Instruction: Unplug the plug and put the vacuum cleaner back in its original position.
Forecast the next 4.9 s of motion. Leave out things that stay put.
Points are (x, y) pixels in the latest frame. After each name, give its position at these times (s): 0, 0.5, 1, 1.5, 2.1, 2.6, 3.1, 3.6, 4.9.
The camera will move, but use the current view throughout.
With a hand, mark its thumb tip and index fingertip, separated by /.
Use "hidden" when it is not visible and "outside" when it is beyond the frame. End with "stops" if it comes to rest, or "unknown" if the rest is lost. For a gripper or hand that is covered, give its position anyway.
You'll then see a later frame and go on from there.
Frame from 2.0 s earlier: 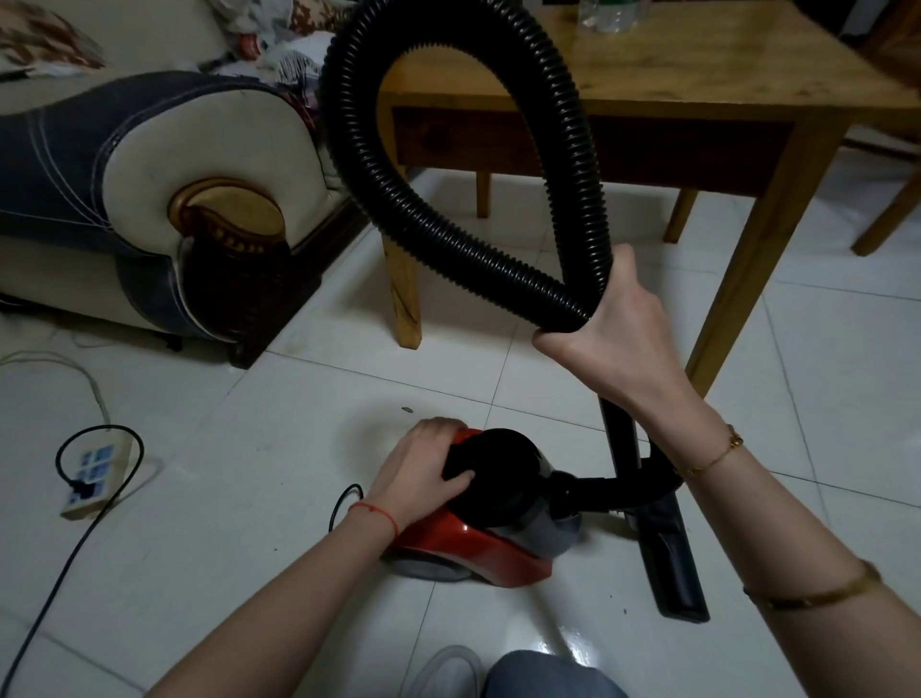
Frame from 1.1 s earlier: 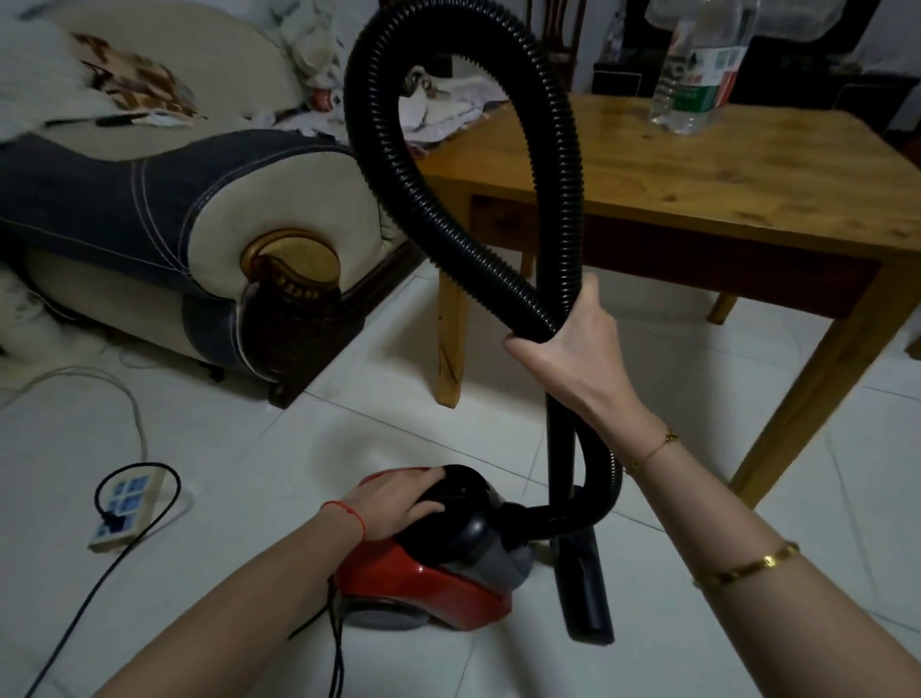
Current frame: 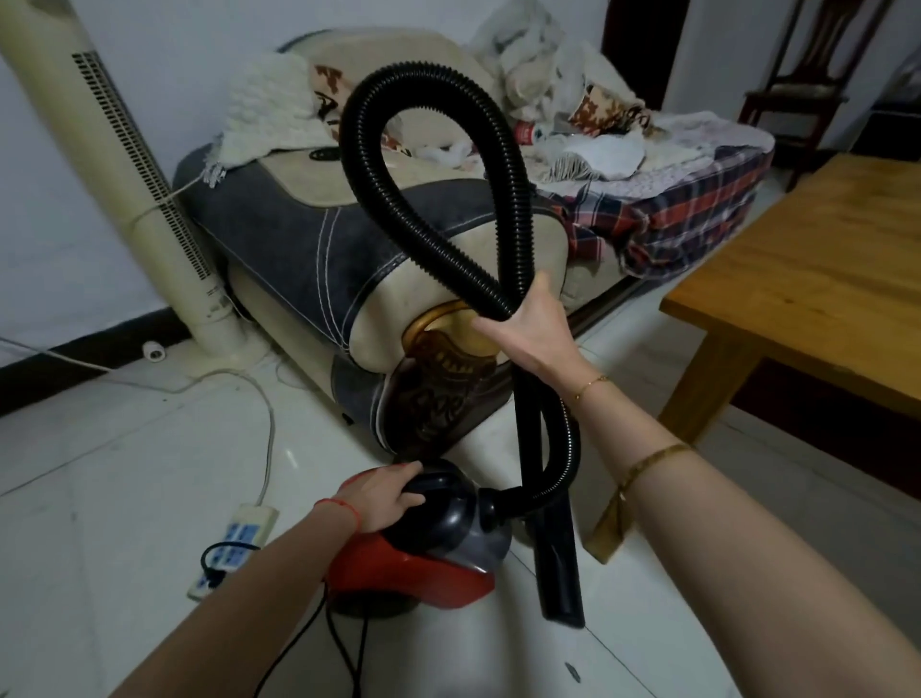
red and black vacuum cleaner: (417, 540) (423, 536) (422, 532) (423, 531) (420, 510) stops
black vacuum hose with nozzle: (512, 281) (491, 294) (469, 279) (469, 281) (433, 250) (533, 485) stops
left hand: (422, 493)/(421, 459) (428, 482)/(427, 458) (427, 477)/(419, 445) (387, 473)/(382, 452) (356, 487)/(355, 462) (211, 510)/(208, 466) (181, 600)/(159, 571) (218, 592)/(193, 576) (214, 593)/(194, 572)
right hand: (471, 318)/(513, 288) (435, 333)/(485, 272) (405, 339)/(477, 276) (428, 313)/(449, 303) (391, 300)/(411, 269) (286, 376)/(293, 359) (212, 521)/(233, 509) (189, 548)/(210, 539) (195, 564)/(214, 560)

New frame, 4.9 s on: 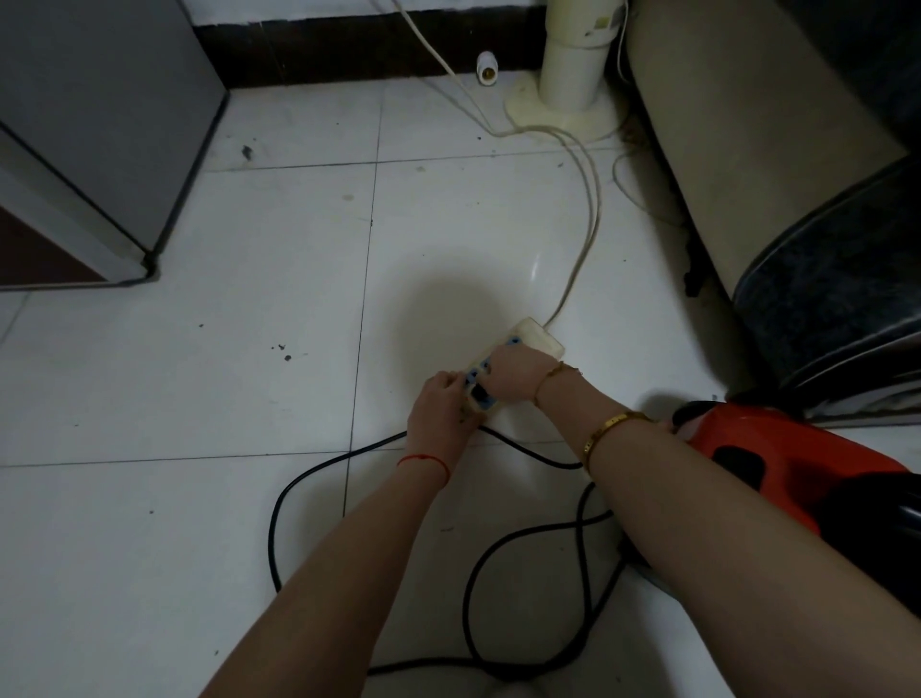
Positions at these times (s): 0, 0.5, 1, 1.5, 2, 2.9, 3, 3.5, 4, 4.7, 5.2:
red and black vacuum cleaner: (813, 496) (813, 496) (813, 496) (813, 496) (813, 496) (813, 496) (813, 496) (808, 575) (794, 561) (796, 560) (848, 600)
black power cord with plug: (479, 391) (471, 357) (539, 410) (578, 478) (564, 479) outside outside outside outside outside outside
left hand: (480, 412)/(469, 374) (479, 407)/(467, 376) (488, 472)/(475, 465) (461, 581)/(431, 578) (510, 507)/(539, 540) outside outside outside outside outside outside
right hand: (484, 375)/(497, 380) (482, 345)/(486, 354) (570, 452)/(580, 477) (596, 549)/(600, 549) (596, 552)/(595, 529) outside outside outside outside outside outside

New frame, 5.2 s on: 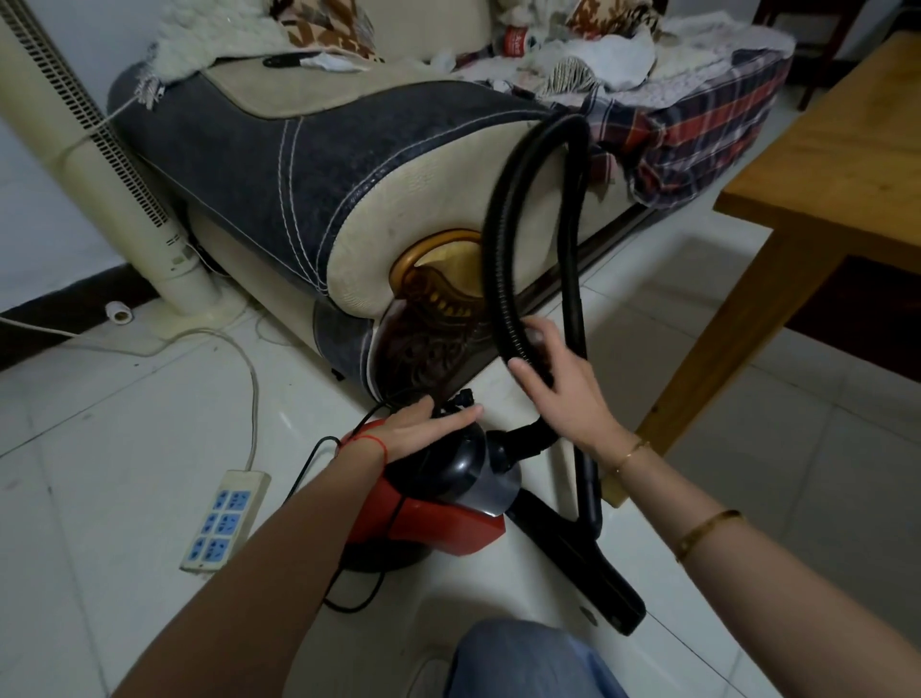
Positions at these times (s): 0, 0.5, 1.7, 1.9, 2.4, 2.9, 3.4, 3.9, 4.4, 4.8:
red and black vacuum cleaner: (432, 486) (429, 489) (429, 491) (427, 492) (423, 491) (426, 486) (403, 472) outside hidden hidden
black vacuum hose with nozzle: (518, 302) (471, 287) (414, 274) (407, 289) (390, 293) (412, 266) (408, 204) outside hidden hidden
black power cord with plug: (458, 402) (415, 554) (408, 561) (403, 566) (393, 569) (379, 572) (355, 557) hidden hidden hidden
left hand: (483, 404)/(449, 400) (465, 375)/(464, 390) (457, 385)/(444, 402) (454, 380)/(440, 400) (478, 430)/(468, 417) (435, 437)/(421, 426) (408, 418)/(400, 387) unknown
right hand: (512, 356)/(518, 319) (457, 415)/(457, 381) (481, 433)/(503, 362) (479, 433)/(492, 372) (479, 420)/(476, 371) (487, 411)/(499, 374) (473, 368)/(498, 334) unknown

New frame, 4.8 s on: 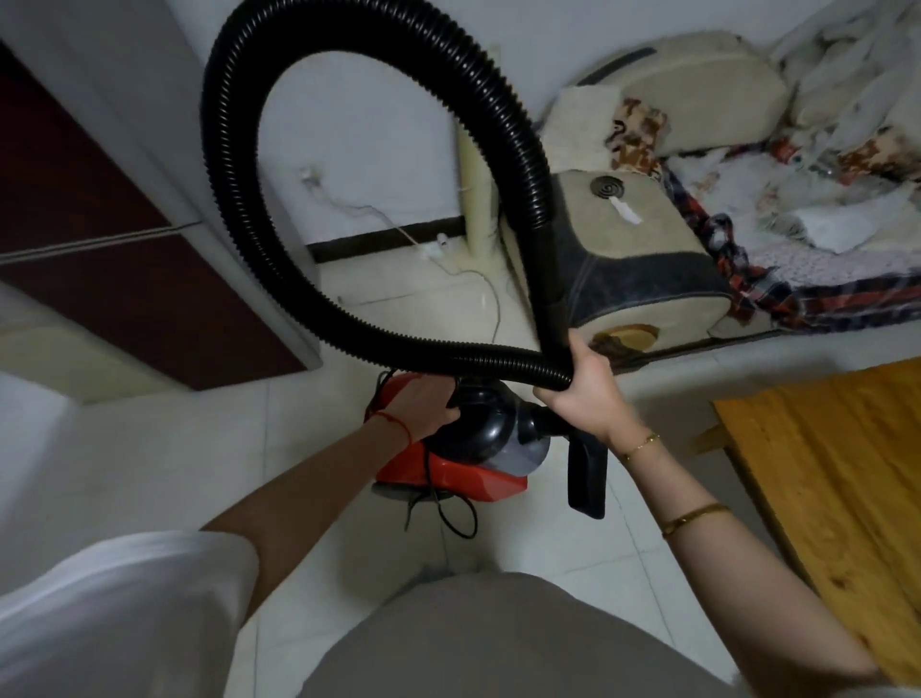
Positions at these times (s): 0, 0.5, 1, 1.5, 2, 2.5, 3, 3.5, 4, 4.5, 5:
red and black vacuum cleaner: (458, 439) (227, 501) outside outside outside outside outside outside outside outside outside
black vacuum hose with nozzle: (482, 223) (79, 306) outside outside outside outside outside hidden hidden outside outside
black power cord with plug: (439, 504) (244, 573) outside outside outside outside outside outside outside outside outside
left hand: (459, 405)/(451, 390) (202, 476)/(195, 461) outside outside outside outside outside outside outside outside outside
right hand: (537, 387)/(549, 350) (250, 410)/(245, 375) outside outside outside outside outside outside unknown

